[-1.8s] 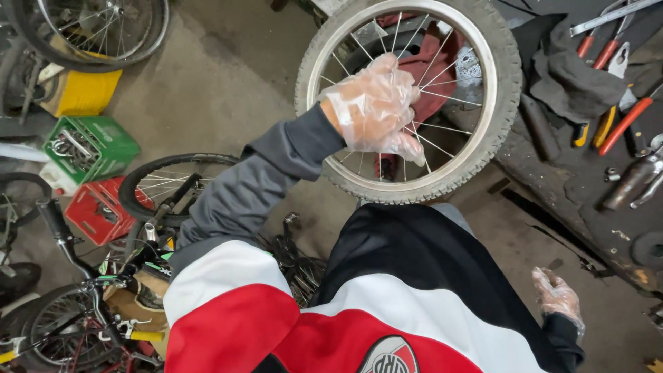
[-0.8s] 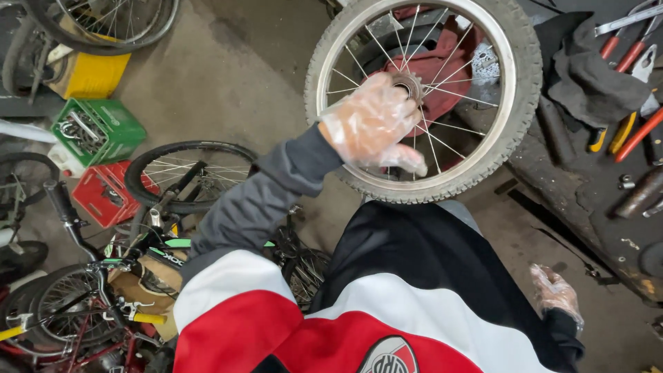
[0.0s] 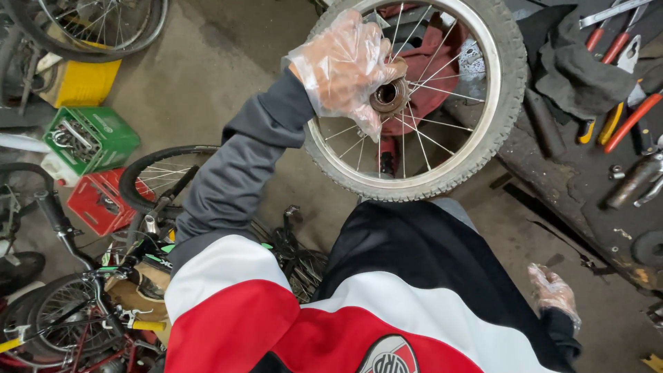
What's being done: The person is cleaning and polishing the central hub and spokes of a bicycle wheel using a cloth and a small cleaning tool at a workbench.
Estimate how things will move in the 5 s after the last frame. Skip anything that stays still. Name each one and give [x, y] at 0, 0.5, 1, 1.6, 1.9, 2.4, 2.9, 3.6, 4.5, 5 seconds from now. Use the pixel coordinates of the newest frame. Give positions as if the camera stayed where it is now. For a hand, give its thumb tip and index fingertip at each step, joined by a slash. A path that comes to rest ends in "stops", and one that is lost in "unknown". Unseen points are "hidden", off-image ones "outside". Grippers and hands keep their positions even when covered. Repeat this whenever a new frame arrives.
left hand: [380, 136]/[399, 60] [398, 140]/[370, 73] [426, 106]/[359, 90] [385, 136]/[399, 58] [393, 129]/[379, 69] [417, 109]/[359, 101] [376, 123]/[395, 63] [405, 127]/[381, 100] [406, 135]/[372, 58] [388, 121]/[385, 108]
right hand: [532, 267]/[534, 270] [528, 265]/[532, 267] [526, 265]/[529, 267] [527, 264]/[530, 267] [525, 264]/[528, 266] [523, 264]/[526, 266] [528, 262]/[530, 263] [525, 262]/[529, 266] [557, 151]/[566, 127] [408, 128]/[426, 78]

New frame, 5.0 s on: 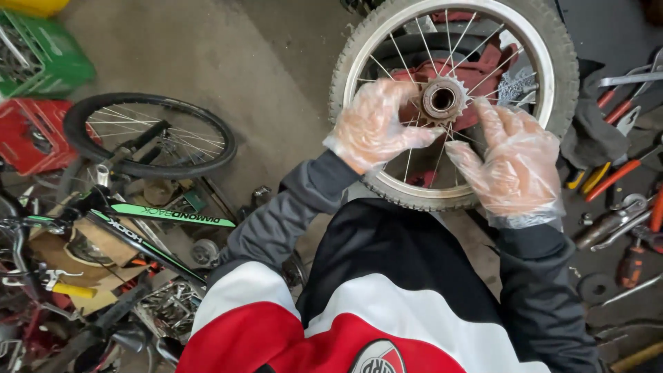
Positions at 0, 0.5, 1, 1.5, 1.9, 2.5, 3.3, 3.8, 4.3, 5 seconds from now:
rusty toothed freewheel sprocket: [442, 99] [439, 98] [440, 99] [441, 98] [439, 100] [445, 95] [444, 104] [443, 110] [422, 116] [441, 104]
left hand: [435, 132]/[428, 118] [440, 136]/[414, 111] [446, 143]/[436, 73] [423, 130]/[420, 110] [283, 175]/[280, 163] [164, 226]/[159, 214] [153, 231]/[148, 218] [152, 228]/[145, 215] [157, 227]/[150, 216] [157, 225]/[151, 213]
right hand: [452, 144]/[480, 100] [425, 154]/[467, 67] [425, 164]/[473, 94] [442, 151]/[449, 66] [398, 115]/[488, 123] [452, 109]/[415, 110] [402, 155]/[448, 87] [409, 118]/[463, 97] [390, 110]/[442, 95] [427, 142]/[457, 100]

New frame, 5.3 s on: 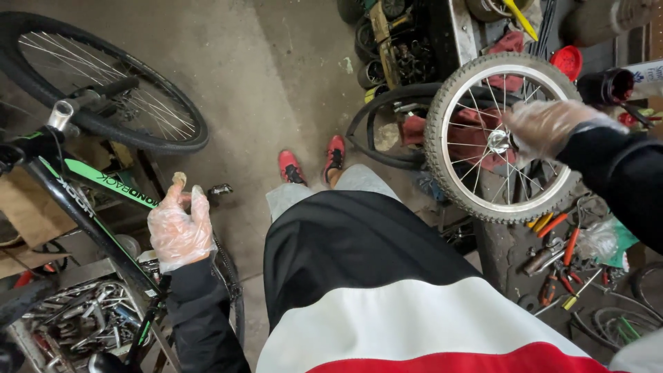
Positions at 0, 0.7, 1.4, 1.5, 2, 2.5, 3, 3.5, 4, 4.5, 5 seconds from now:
right hand: [507, 164]/[513, 138] [488, 150]/[550, 146] [490, 146]/[546, 131] [510, 144]/[492, 133] [500, 161]/[545, 145] [520, 168]/[494, 108] [486, 133]/[545, 146] [499, 163]/[550, 148] [510, 184]/[491, 113] [497, 163]/[548, 140] [498, 124]/[539, 142]

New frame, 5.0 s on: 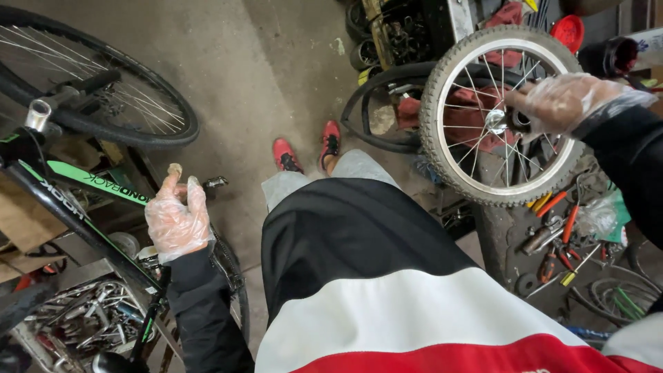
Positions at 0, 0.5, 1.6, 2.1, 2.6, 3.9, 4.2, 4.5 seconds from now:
right hand: [503, 103]/[546, 121] [542, 127]/[503, 101] [499, 126]/[554, 131] [500, 132]/[562, 143] [488, 126]/[562, 123] [527, 108]/[507, 91] [497, 129]/[555, 131] [512, 148]/[549, 107]

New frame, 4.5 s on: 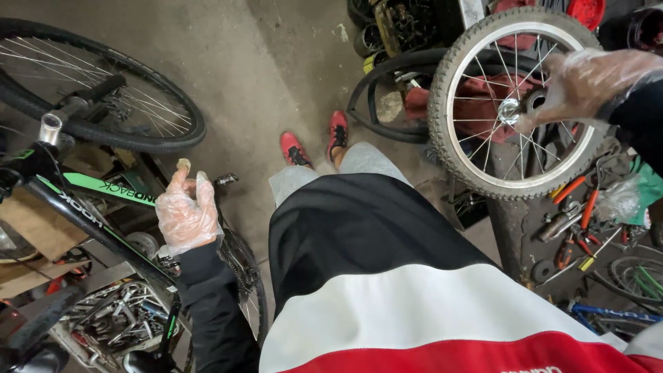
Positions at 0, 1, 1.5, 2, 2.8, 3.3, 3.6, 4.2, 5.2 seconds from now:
rusty toothed freewheel sprocket: [537, 104] [537, 103] [558, 98] [542, 98] [593, 112] [563, 109] [517, 95] [520, 96] [564, 106]
left hand: [196, 176]/[185, 164] [216, 151]/[204, 135] [516, 115]/[538, 91] [545, 145]/[512, 118] [584, 171]/[546, 152] [560, 168]/[517, 144] [523, 133]/[510, 65] [521, 139]/[500, 87] [522, 158]/[565, 120]

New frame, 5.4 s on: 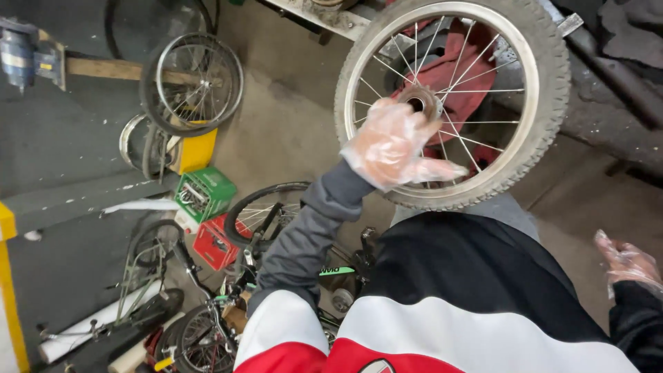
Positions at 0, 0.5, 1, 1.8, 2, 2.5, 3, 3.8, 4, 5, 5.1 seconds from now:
rusty toothed freewheel sprocket: [416, 105] [408, 103] [415, 109] [412, 109] [409, 108] [416, 112] [416, 109] [417, 119] [420, 120] [410, 106] [410, 108]
left hand: [450, 185]/[423, 131] [410, 170]/[383, 89] [432, 152]/[406, 96] [431, 159]/[409, 87] [412, 184]/[380, 123] [427, 159]/[399, 104] [439, 187]/[418, 124] [418, 150]/[447, 96] [430, 132]/[423, 103] [363, 48]/[388, 65] [385, 98]/[380, 110]
right hand: [597, 234]/[603, 251] [569, 271]/[571, 295] [555, 270]/[556, 282] [549, 275]/[547, 294] [546, 275]/[548, 294] [547, 274]/[546, 293] [548, 270]/[546, 289] [546, 270]/[542, 292] [536, 274]/[536, 294] [530, 272]/[528, 289] [532, 272]/[530, 286]

